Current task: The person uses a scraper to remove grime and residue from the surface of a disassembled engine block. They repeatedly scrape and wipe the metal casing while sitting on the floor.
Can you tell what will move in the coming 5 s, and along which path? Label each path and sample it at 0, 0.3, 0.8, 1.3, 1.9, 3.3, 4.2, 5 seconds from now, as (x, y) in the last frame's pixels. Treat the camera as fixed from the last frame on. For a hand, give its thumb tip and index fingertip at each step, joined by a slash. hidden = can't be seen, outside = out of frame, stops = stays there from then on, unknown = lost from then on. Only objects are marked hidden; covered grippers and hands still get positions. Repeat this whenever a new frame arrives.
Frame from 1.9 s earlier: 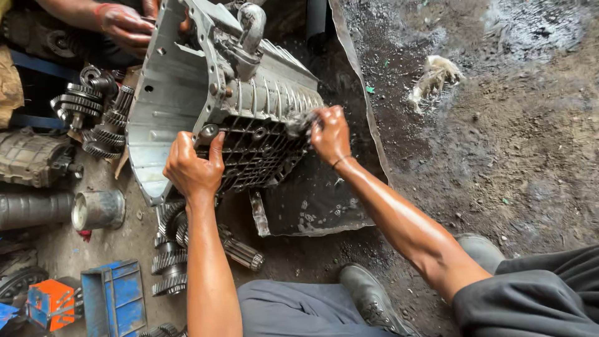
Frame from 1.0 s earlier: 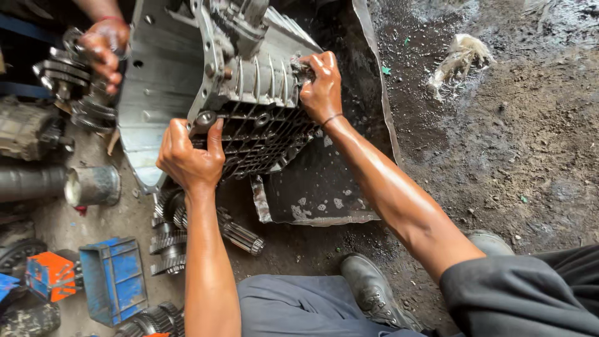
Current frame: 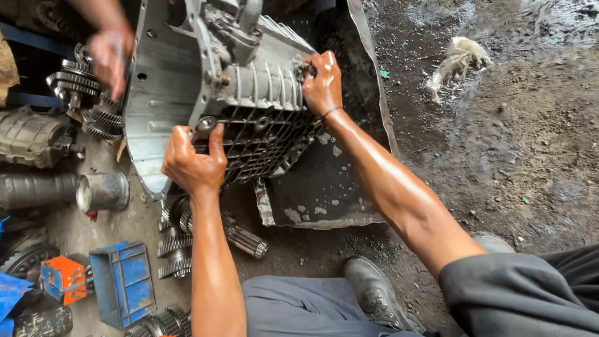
grey metal gearbox casing: (226, 94) (228, 90) (226, 90) (225, 90) (227, 86) (227, 95) (196, 120) (205, 106)
small dirty wet rag: (304, 68) (312, 109) (313, 81) (319, 79) (325, 71) (335, 114) (342, 132) (279, 72)
right hand: (312, 78)/(306, 67) (320, 116)/(315, 105) (319, 85)/(315, 74) (327, 87)/(319, 75) (334, 83)/(326, 73) (345, 113)/(338, 102) (346, 148)/(335, 130) (291, 99)/(294, 79)

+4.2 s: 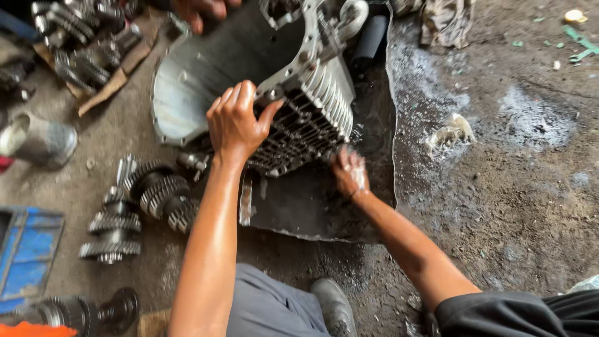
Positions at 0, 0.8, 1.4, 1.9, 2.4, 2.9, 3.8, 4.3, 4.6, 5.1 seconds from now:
grey metal gearbox casing: (267, 84) (278, 75) (289, 73) (300, 66) (303, 69) (296, 81) (293, 81) (300, 84) (282, 91) (277, 89)
small dirty wet rag: (343, 154) (343, 78) (350, 55) (368, 103) (370, 71) (364, 60) (381, 37) (364, 132) (347, 154) (348, 148)
left hand: (282, 101)/(253, 100) (283, 105)/(251, 91) (254, 120)/(223, 112) (256, 125)/(228, 115) (253, 128)/(223, 115) (251, 136)/(211, 110) (260, 135)/(228, 130) (261, 135)/(234, 128) (259, 129)/(231, 117) (260, 124)/(229, 113)
right hand: (342, 169)/(337, 151) (341, 104)/(345, 90) (343, 64)/(347, 56) (364, 112)/(367, 96) (356, 74)/(359, 65) (349, 73)/(359, 57) (360, 63)/(361, 36) (364, 142)/(364, 127) (350, 176)/(341, 162) (351, 157)/(352, 141)

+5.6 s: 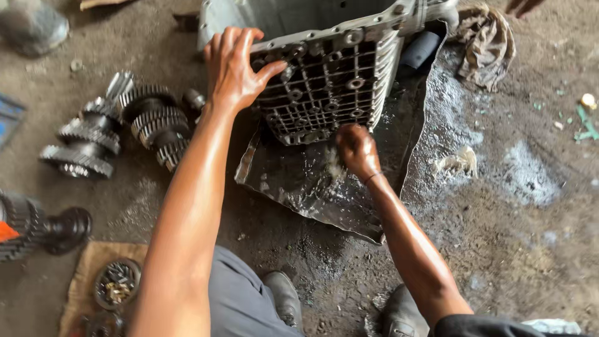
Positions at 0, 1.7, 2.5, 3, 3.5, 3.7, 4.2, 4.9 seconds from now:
grey metal gearbox casing: (316, 51) (323, 67) (323, 43) (310, 51) (306, 60) (306, 58) (307, 50) (308, 56)
small dirty wet rag: (339, 154) (371, 141) stops
yellow and steel scraper blade: hidden hidden (337, 173) (331, 151) (334, 105) (325, 100) (325, 91) (326, 102)
left hand: (284, 67)/(258, 37) (297, 70)/(271, 45) (295, 74)/(263, 53) (301, 66)/(263, 55) (300, 59)/(265, 40) (304, 63)/(268, 46) (303, 61)/(270, 44) (304, 61)/(275, 43)
right hand: (342, 139)/(341, 131) (337, 187)/(336, 171) (351, 170)/(352, 165) (363, 165)/(360, 169) (347, 138)/(342, 135) (330, 128)/(332, 117) (319, 108)/(334, 77) (326, 80)/(345, 55)

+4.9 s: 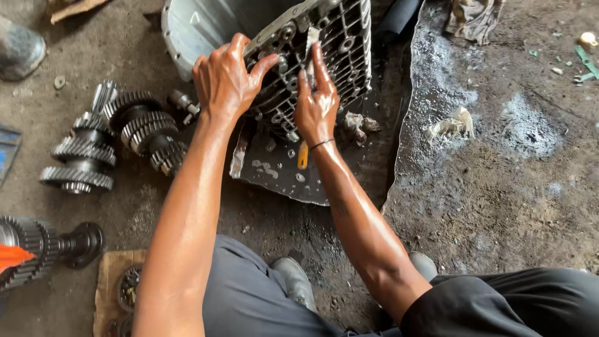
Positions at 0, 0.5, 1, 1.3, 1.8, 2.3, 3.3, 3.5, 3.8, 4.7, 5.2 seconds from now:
grey metal gearbox casing: (281, 51) (280, 47) (283, 40) (287, 32) (289, 36) (286, 41) (289, 35) stops
yellow and steel scraper blade: (307, 96) (297, 107) (301, 103) (297, 110) (293, 106) (317, 101) (421, 67) (410, 63) (400, 58) (376, 64) (380, 59)
left hand: (276, 58)/(245, 43) (278, 56)/(245, 43) (278, 56)/(244, 49) (281, 53)/(245, 42) (281, 54)/(245, 45) (282, 57)/(247, 46) (278, 60)/(241, 57) stops
right hand: (302, 74)/(319, 44) (303, 68)/(313, 42) (303, 73)/(309, 49) (299, 78)/(308, 57) (289, 79)/(300, 56) (314, 83)/(326, 55) (388, 35)/(390, 28) (374, 23)/(379, 14) (370, 14)/(374, 3) (365, 19)/(365, 12) (364, 18)/(363, 13)

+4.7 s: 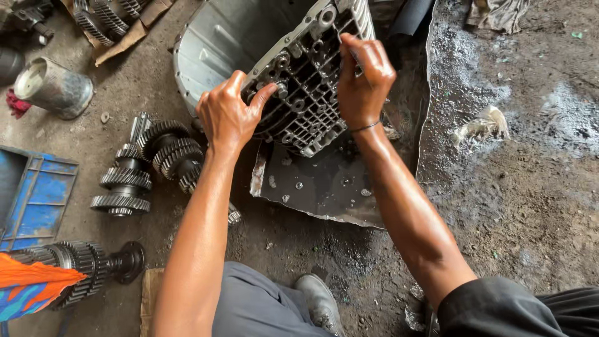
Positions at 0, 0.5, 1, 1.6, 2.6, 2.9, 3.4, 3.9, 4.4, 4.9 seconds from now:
yellow and steel scraper blade: (373, 80) (378, 73) (395, 86) (330, 98) (345, 116) (367, 86) (374, 82) (352, 94) (343, 93) (334, 103)
right hand: (356, 37)/(353, 31) (356, 35)/(353, 30) (348, 50)/(349, 45) (322, 74)/(320, 73) (333, 59)/(333, 56) (334, 55)/(334, 49) (333, 55)/(331, 50) (330, 65)/(331, 64) (325, 65)/(326, 63) (316, 69)/(316, 69)

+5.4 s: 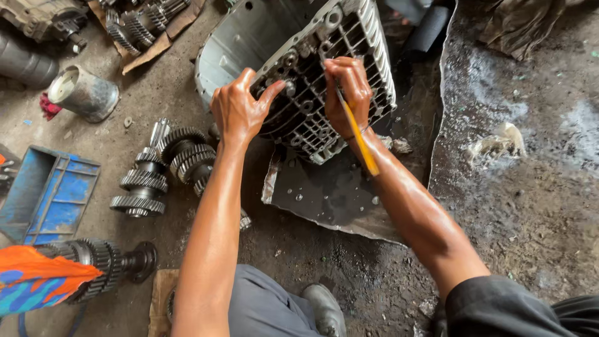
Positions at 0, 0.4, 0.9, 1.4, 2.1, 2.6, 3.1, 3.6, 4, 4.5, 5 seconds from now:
yellow and steel scraper blade: (349, 114) (349, 114) (349, 112) (352, 111) (334, 124) (327, 135) (326, 109) (371, 94) (375, 100) (368, 101) (365, 101)
right hand: (326, 71)/(328, 70) (325, 72)/(327, 69) (326, 72)/(328, 71) (328, 70)/(329, 75) (324, 74)/(326, 77) (311, 84)/(310, 86) (312, 81)/(312, 80) (333, 63)/(336, 60) (336, 60)/(337, 55) (329, 57)/(331, 51) (335, 62)/(336, 58)

